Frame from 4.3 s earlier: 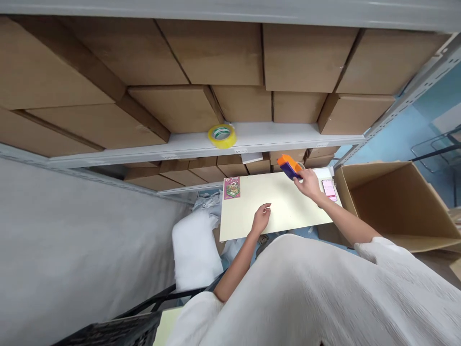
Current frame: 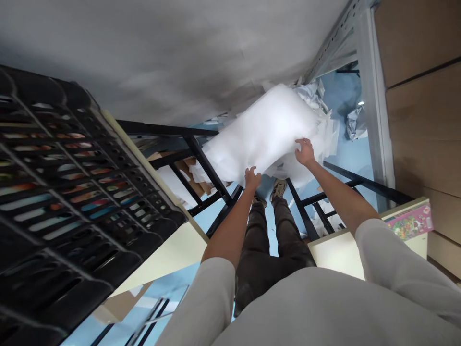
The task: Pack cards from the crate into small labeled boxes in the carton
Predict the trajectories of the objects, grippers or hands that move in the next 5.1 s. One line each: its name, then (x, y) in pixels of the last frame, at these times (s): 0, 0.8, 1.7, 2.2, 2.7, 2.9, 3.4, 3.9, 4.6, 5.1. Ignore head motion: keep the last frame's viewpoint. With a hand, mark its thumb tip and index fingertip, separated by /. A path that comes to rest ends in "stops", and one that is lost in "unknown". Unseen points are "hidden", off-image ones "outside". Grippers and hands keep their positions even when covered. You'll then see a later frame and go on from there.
clear bubble wrap sheet: hidden hidden (278, 148) (281, 150) (316, 143) (345, 164) (406, 248) (387, 257) (379, 246) (383, 241)
left hand: (258, 175)/(256, 168) (259, 175)/(257, 167) (268, 174)/(269, 162) (274, 165)/(267, 147) (284, 146)/(287, 144) (316, 151)/(316, 152) (440, 243)/(425, 238) (425, 262)/(412, 253) (396, 246)/(404, 237) (361, 248)/(375, 239)
right hand: (296, 150)/(294, 141) (285, 163)/(283, 163) (288, 162)/(285, 163) (293, 140)/(287, 131) (354, 147)/(355, 125) (397, 172)/(401, 152) (428, 279)/(431, 269) (390, 276)/(396, 270) (396, 270)/(400, 261) (377, 265)/(381, 254)

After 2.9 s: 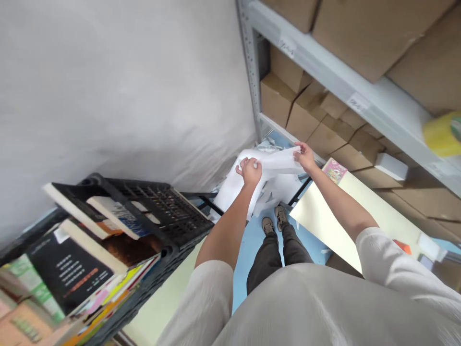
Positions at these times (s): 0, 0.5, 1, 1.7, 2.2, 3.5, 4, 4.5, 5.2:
clear bubble wrap sheet: (277, 161) (336, 182) (345, 198) (341, 196) (343, 193) (328, 207) (325, 210) stops
left hand: (258, 163)/(259, 163) (326, 166)/(327, 169) (346, 182)/(342, 183) (337, 186)/(340, 180) (328, 202)/(336, 194) (314, 214)/(322, 204) (316, 208)/(322, 198) (314, 206)/(321, 194) (312, 206)/(322, 194)
right hand: (292, 152)/(293, 144) (365, 192)/(367, 187) (368, 213)/(370, 207) (372, 208)/(372, 202) (352, 210)/(353, 203) (334, 227)/(336, 217) (337, 205)/(336, 200) (328, 183)/(329, 186) (324, 185)/(328, 187)

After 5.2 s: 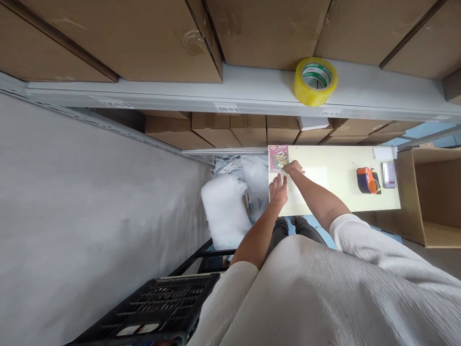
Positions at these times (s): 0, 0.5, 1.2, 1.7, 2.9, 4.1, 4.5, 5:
pink illustrated card pack: (278, 158) (294, 151) (321, 175) (310, 185) (313, 179) (313, 179) (310, 179) (309, 178)
clear bubble wrap sheet: (297, 185) (297, 185) (297, 185) (297, 185) (314, 182) (312, 179) (308, 179) (308, 178)
left hand: (284, 193)/(286, 176) (284, 191)/(284, 176) (285, 191)/(286, 175) (300, 196)/(299, 182) (309, 193)/(309, 180) (310, 193)/(318, 182) (304, 189)/(308, 176) (307, 193)/(313, 182)
right hand: (283, 167)/(287, 165) (298, 158)/(299, 159) (325, 182)/(325, 186) (314, 194)/(314, 194) (329, 183)/(329, 182) (326, 182)/(324, 180) (315, 186)/(311, 182) (319, 184)/(315, 180)

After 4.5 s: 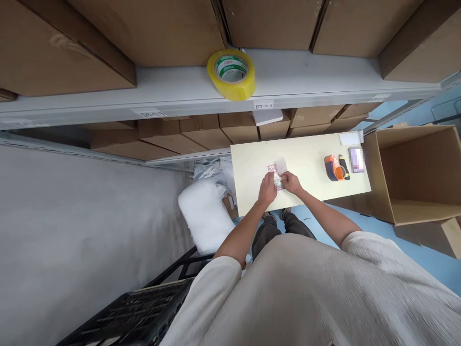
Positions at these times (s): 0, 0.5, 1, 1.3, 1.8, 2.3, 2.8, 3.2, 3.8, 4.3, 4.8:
pink illustrated card pack: (277, 175) (277, 174) (276, 173) (267, 172) (259, 176) (260, 177) (270, 171) (278, 169) stops
clear bubble wrap sheet: (278, 175) (278, 174) (277, 173) (268, 174) (260, 178) (261, 179) (271, 173) (277, 172) stops
black and yellow utility knife: (344, 167) (344, 167) (344, 167) (344, 167) (344, 167) (344, 167) (344, 167) (344, 167) (341, 165) (346, 163) (329, 153)
left hand: (273, 186)/(275, 172) (276, 189)/(281, 177) (284, 181)/(278, 177) (269, 180)/(269, 180) (254, 183)/(253, 180) (254, 186)/(254, 178) (267, 185)/(268, 178) (275, 181)/(277, 175) (309, 176)/(312, 173) (309, 178)/(314, 175) (294, 180)/(299, 176)
right hand: (284, 181)/(280, 177) (288, 178)/(284, 175) (283, 168)/(284, 175) (273, 170)/(272, 177) (267, 181)/(265, 180) (271, 181)/(269, 179) (278, 177)/(278, 174) (301, 169)/(299, 167) (343, 177)/(340, 170) (346, 173)/(346, 166) (331, 155)/(324, 154)

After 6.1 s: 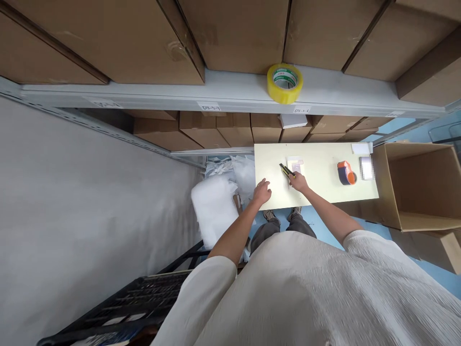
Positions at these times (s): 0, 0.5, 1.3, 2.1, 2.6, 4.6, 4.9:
pink illustrated card pack: (295, 167) (295, 167) (295, 167) (295, 167) (295, 167) (291, 168) (280, 163)
clear bubble wrap sheet: (294, 171) (294, 171) (294, 171) (294, 171) (294, 171) (292, 170) (280, 164)
black and yellow utility knife: (287, 172) (291, 190) (302, 179) (371, 98) (367, 92) (377, 94) (377, 94)
right hand: (290, 175)/(290, 178) (294, 193)/(295, 196) (301, 181)/(302, 185) (377, 105)/(373, 98) (370, 105)/(366, 99) (299, 175)/(297, 172) (286, 169)/(286, 167)

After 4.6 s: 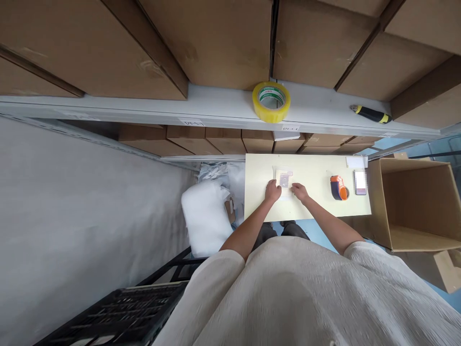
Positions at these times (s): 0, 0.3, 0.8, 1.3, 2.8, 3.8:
pink illustrated card pack: (284, 181) (272, 175) (258, 170) (258, 172) (266, 174) (266, 174)
clear bubble wrap sheet: (284, 183) (272, 176) (258, 172) (258, 174) (266, 176) (266, 176)
left hand: (278, 186)/(278, 181) (266, 181)/(265, 174) (255, 179)/(252, 170) (258, 185)/(257, 175) (267, 239)/(262, 229) outside
right hand: (291, 188)/(290, 185) (278, 182)/(278, 179) (264, 178)/(264, 174) (276, 181)/(276, 179) (280, 218)/(278, 217) outside

